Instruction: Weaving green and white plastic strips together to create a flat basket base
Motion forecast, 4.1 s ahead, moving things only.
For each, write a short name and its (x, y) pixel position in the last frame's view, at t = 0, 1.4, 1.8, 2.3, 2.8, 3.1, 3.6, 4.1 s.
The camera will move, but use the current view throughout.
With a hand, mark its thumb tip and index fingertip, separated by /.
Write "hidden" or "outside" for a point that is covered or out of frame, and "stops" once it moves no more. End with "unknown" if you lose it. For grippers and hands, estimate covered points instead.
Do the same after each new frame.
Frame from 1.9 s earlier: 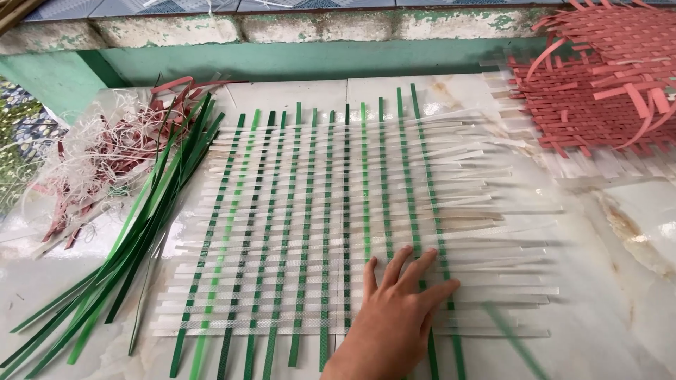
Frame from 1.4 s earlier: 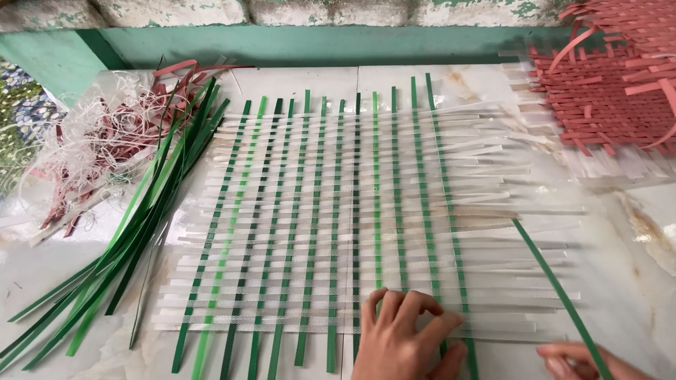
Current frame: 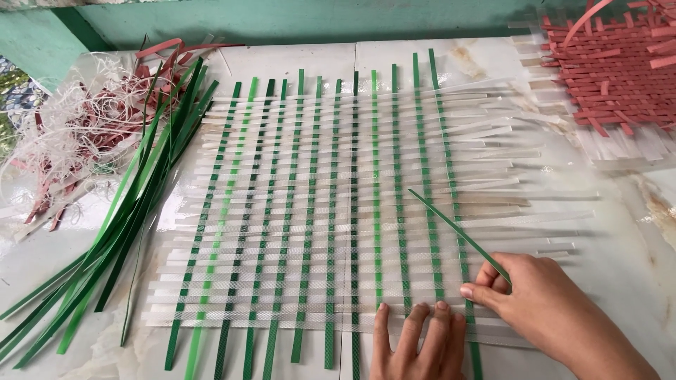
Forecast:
green plastic strip: (473, 244) hidden (535, 334) (553, 336) (597, 341) (616, 343) (634, 342) (640, 340)
green plastic strip: (452, 184) hidden (471, 203) (471, 203) (476, 205) (480, 207) stops
left hand: (450, 316)/(455, 320) (448, 356)/(457, 315) (459, 346)/(468, 325) (456, 352)/(468, 324) (457, 352)/(470, 323) (451, 357)/(468, 323) stops

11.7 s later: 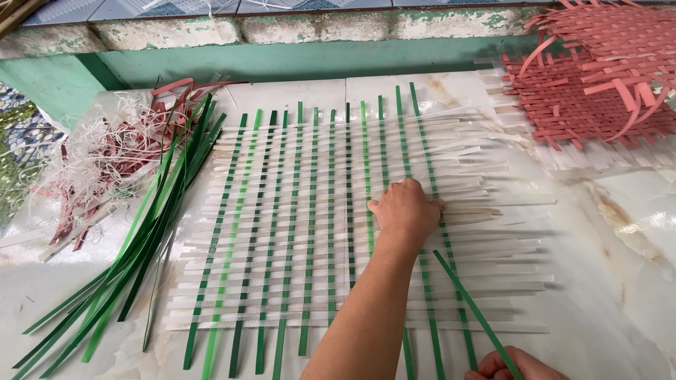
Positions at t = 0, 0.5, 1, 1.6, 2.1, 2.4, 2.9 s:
green plastic strip: hidden hidden (503, 302) (457, 290) (469, 267) (470, 265) (466, 257)
left hand: (439, 201)/(417, 202) (432, 197)/(420, 214) (379, 318)/(380, 279) (382, 329)/(378, 284) (380, 326)/(379, 286) (386, 307)/(379, 285) (387, 299)/(378, 290)

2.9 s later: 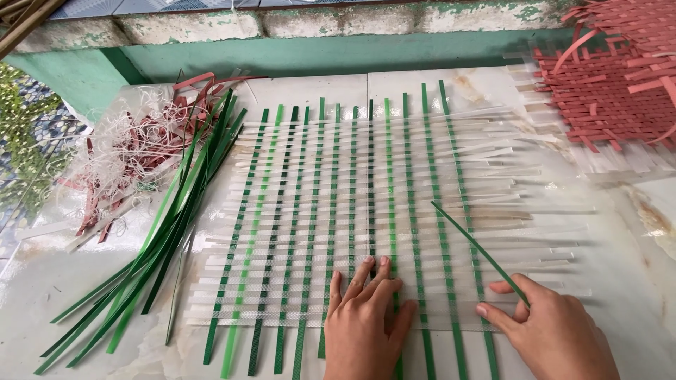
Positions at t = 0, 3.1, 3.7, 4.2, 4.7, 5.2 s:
green plastic strip: (491, 261) (600, 276) (494, 283) (488, 329) (523, 235) (516, 236)
left hand: (409, 302)/(400, 293) (414, 311)/(439, 290) (449, 307)/(448, 309) (444, 309)/(446, 308) (471, 309)/(455, 304) (491, 313)/(460, 315)
right hand: (482, 308)/(496, 297) (577, 326)/(606, 281) (468, 338)/(500, 277) (505, 366)/(501, 351) (512, 282)/(523, 329) (493, 288)/(507, 332)

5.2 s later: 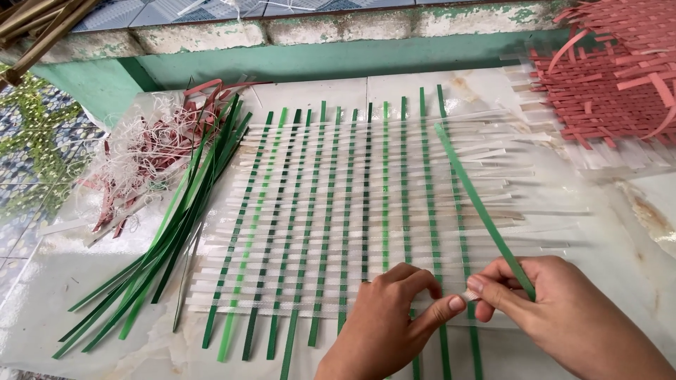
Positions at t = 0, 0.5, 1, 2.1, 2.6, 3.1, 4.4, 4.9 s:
green plastic strip: (492, 228) (499, 221) (470, 270) (462, 280) stops
left hand: (462, 299)/(438, 304) (451, 289)/(438, 307) (439, 289)/(420, 311) (440, 280)/(422, 302) (425, 297)/(400, 315) (423, 308)/(412, 314) (417, 314)/(435, 312) (417, 313)/(428, 316)
right hand: (470, 278)/(483, 320) (479, 257)/(468, 301) (442, 317)/(476, 258) (440, 328)/(474, 264) stops

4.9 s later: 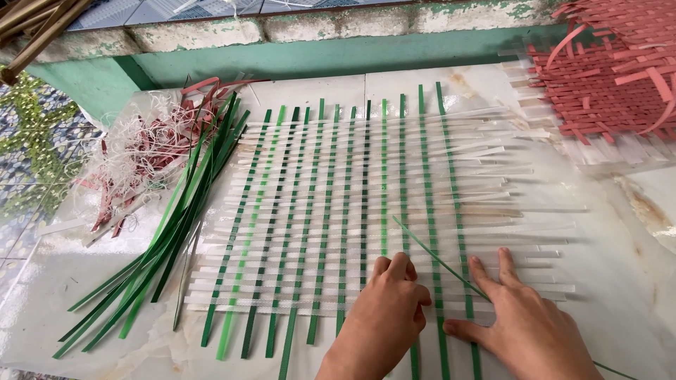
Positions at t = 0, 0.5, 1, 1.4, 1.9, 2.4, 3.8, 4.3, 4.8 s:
green plastic strip: (458, 277) (459, 278) (458, 277) (459, 278) (471, 277) (471, 275) (479, 277) stops
left hand: (414, 308)/(425, 311) (422, 303)/(423, 308) (431, 305)/(421, 297) (426, 296)/(418, 296) (427, 301)/(423, 293) (418, 300)/(420, 299) (425, 287)/(430, 288) (418, 297)/(428, 293) (439, 313)/(457, 312)
right hand: (436, 320)/(470, 260) (438, 320)/(470, 261) (437, 321)/(469, 262) (436, 320)/(469, 262) (472, 302)/(468, 260) (471, 303)/(468, 259) (469, 300)/(472, 261) (467, 301)/(470, 262) (465, 296)/(468, 263)

